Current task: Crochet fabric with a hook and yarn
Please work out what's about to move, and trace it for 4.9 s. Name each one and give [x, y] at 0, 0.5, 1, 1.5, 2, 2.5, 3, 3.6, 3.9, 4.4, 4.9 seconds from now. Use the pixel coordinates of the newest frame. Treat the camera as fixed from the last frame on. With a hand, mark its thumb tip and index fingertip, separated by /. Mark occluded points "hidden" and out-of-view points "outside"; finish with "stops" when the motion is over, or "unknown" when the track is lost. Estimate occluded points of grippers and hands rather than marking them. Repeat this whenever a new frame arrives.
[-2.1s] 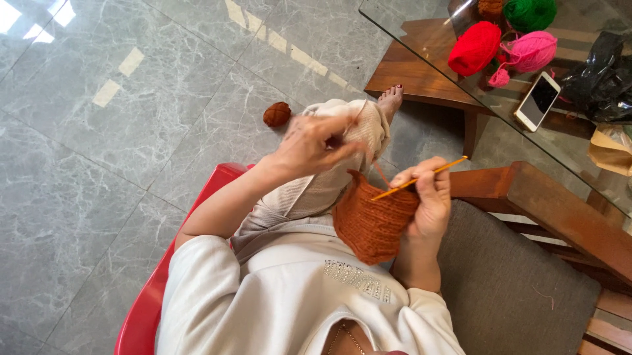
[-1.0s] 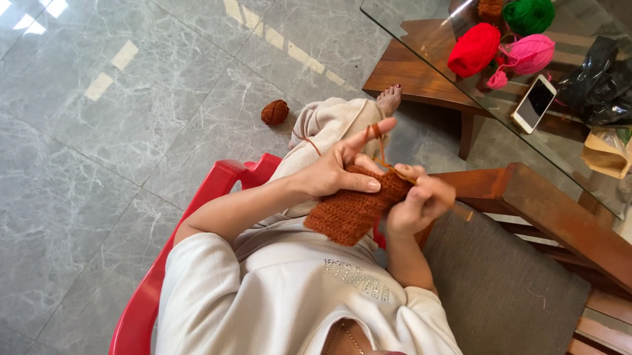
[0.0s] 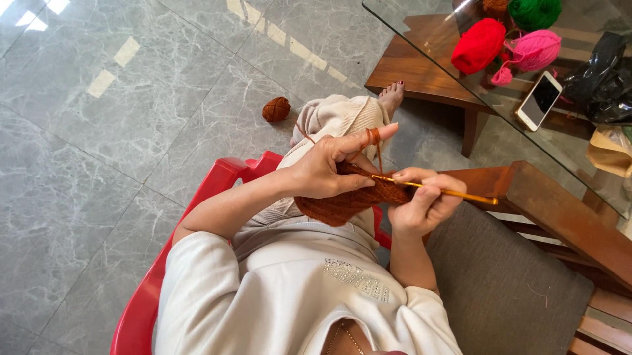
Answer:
orange crochet hook: [434, 189] [388, 212] [413, 209] [430, 182] [400, 191] [404, 193] [417, 204] [429, 179] [416, 181] [389, 178] [418, 198]
rust-brown crocheted fabric: [348, 201] [356, 179] [338, 195] [347, 202] [346, 204] [344, 197] [343, 195] [345, 204] [352, 196] [343, 203] [343, 196]
left hand: [374, 184]/[393, 126] [373, 167]/[378, 115] [372, 178]/[385, 119] [371, 176]/[388, 139] [380, 180]/[387, 138] [379, 173]/[380, 128] [375, 166]/[377, 141] [373, 175]/[366, 158] [378, 175]/[370, 114] [375, 174]/[360, 97] [382, 165]/[369, 79]
right hand: [439, 190]/[431, 187] [377, 194]/[380, 194] [408, 217]/[411, 203] [441, 186]/[432, 183] [394, 190]/[398, 183] [401, 196]/[400, 188] [417, 210]/[415, 196] [437, 179]/[432, 177] [418, 185]/[416, 181] [385, 184]/[384, 181] [416, 205]/[416, 195]

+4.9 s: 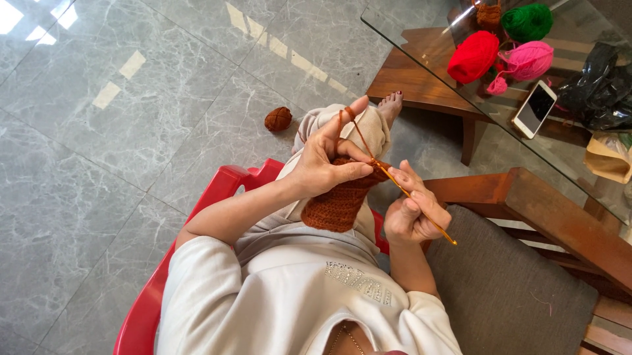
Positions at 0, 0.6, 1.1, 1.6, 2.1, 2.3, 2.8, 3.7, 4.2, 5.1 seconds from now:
orange crochet hook: [415, 201] [427, 201] [413, 177] [391, 188] [424, 177] [428, 182] [421, 201] [404, 208] [422, 180] [428, 202]
rust-brown crocheted fabric: [342, 199] [328, 209] [352, 203] [348, 203] [354, 210] [351, 209] [346, 204] [335, 203] [353, 201] [354, 196]
left hand: [379, 169]/[365, 87] [360, 185]/[385, 144] [375, 182]/[378, 118] [376, 180]/[366, 100] [374, 189]/[380, 106] [371, 189]/[381, 111] [363, 180]/[380, 123] [368, 184]/[379, 121] [371, 178]/[386, 137] [374, 176]/[384, 136]
right hand: [412, 208]/[412, 198] [433, 204]/[427, 199] [420, 180]/[415, 176] [385, 193]/[389, 191] [438, 178]/[424, 177] [444, 182]/[432, 182] [413, 197]/[408, 191] [397, 216]/[400, 202] [436, 181]/[425, 178] [433, 209]/[429, 198]

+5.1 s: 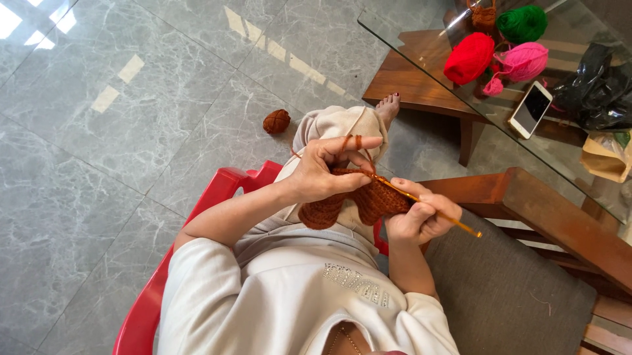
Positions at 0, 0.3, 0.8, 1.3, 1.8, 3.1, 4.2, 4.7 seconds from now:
orange crochet hook: [427, 205] [425, 197] [413, 188] [412, 188] [393, 193] [428, 192] [400, 193] [415, 204]
rust-brown crocheted fabric: [354, 199] [353, 202] [356, 204] [373, 203] [362, 204] [360, 204] [352, 199] [352, 189]
left hand: [373, 180]/[382, 139] [375, 184]/[381, 141] [364, 170]/[373, 121] [329, 164]/[371, 132] [380, 191]/[370, 117] [369, 188]/[384, 136] [372, 180]/[371, 126] [377, 176]/[380, 128]
right hand: [432, 212]/[428, 202] [431, 202]/[424, 196] [419, 189]/[415, 189] [424, 186]/[419, 185] [384, 194]/[392, 190] [439, 193]/[433, 190] [397, 198]/[400, 191] [412, 210]/[418, 204]

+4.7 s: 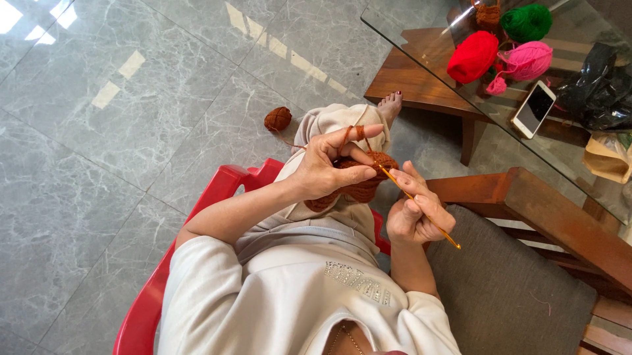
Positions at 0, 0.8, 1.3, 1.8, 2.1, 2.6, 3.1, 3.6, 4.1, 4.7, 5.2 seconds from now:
orange crochet hook: [417, 203] [420, 213] [409, 217] [421, 213] [425, 210] [420, 213] [426, 204] [424, 183] [410, 176] [404, 171] [402, 159]
rust-brown crocheted fabric: [354, 187] [348, 194] [351, 198] [332, 205] [334, 211] [336, 201] [331, 207] [342, 201] [348, 201] [353, 204] [354, 201]
left hand: [378, 175]/[383, 126] [373, 184]/[381, 136] [374, 181]/[379, 139] [361, 183]/[380, 156] [364, 194]/[383, 158] [371, 187]/[381, 154] [362, 193]/[382, 173] [379, 187]/[390, 162] [374, 181]/[381, 147] [379, 183]/[381, 169] [381, 173]/[383, 148]
right hand: [414, 209]/[420, 203] [418, 222]/[423, 214] [402, 224]/[409, 220] [418, 220]/[421, 212] [422, 213]/[424, 207] [414, 218]/[417, 211] [425, 207]/[423, 203] [431, 182]/[428, 181] [412, 172]/[410, 173] [414, 161]/[407, 166] [416, 156]/[408, 156]

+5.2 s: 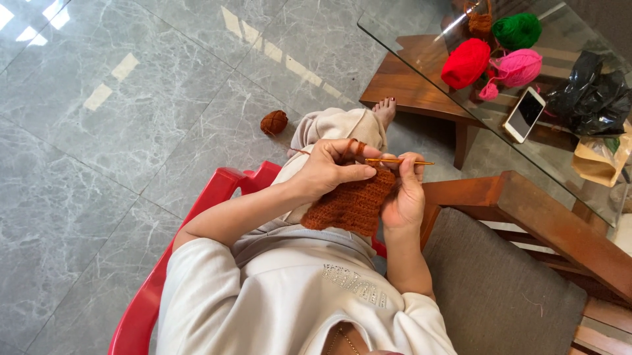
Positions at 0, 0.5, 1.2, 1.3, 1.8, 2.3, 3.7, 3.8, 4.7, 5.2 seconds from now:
orange crochet hook: [399, 162] [400, 165] [428, 170] [430, 173] [428, 174] [430, 177] [430, 180] [430, 180] [416, 164] [425, 180]
rust-brown crocheted fabric: [352, 203] [345, 202] [343, 196] [343, 195] [342, 196] [342, 196] [342, 196] [342, 197] [346, 190] [352, 182]
left hand: [379, 175]/[380, 151] [379, 180]/[382, 164] [371, 170]/[371, 160] [371, 172]/[371, 161] [372, 175]/[372, 162] [371, 175]/[372, 163] [374, 175]/[372, 164] [374, 176]/[372, 165] [369, 166]/[369, 148] [373, 162]/[373, 150]
right hand: [413, 159]/[404, 159] [413, 160]/[405, 163] [440, 170]/[433, 170] [441, 172]/[434, 171] [439, 173]/[431, 172] [438, 175]/[430, 174] [436, 179]/[429, 177] [435, 179]/[429, 177] [428, 162]/[424, 163] [420, 170]/[413, 169]

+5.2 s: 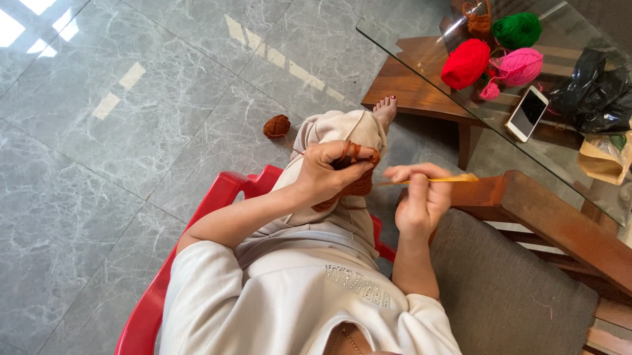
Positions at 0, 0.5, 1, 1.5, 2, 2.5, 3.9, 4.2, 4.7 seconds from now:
orange crochet hook: [425, 180] [414, 175] [405, 170] hidden hidden hidden hidden hidden hidden
rust-brown crocheted fabric: [352, 184] [345, 176] [339, 200] [342, 203] stops
left hand: [372, 164]/[372, 151] [373, 173]/[373, 176] [378, 178]/[378, 167] [368, 180]/[372, 177] [371, 174]/[368, 178] [373, 175]/[371, 174] [371, 175]/[374, 172] [377, 176]/[379, 175] [373, 177]/[374, 180]
right hand: [419, 171]/[412, 170] [380, 170]/[380, 169] [389, 173]/[385, 175] [377, 174]/[374, 178] [377, 175]/[376, 173] [378, 176]/[376, 174] [382, 175]/[381, 171] [385, 176]/[381, 179] [382, 175]/[379, 179]

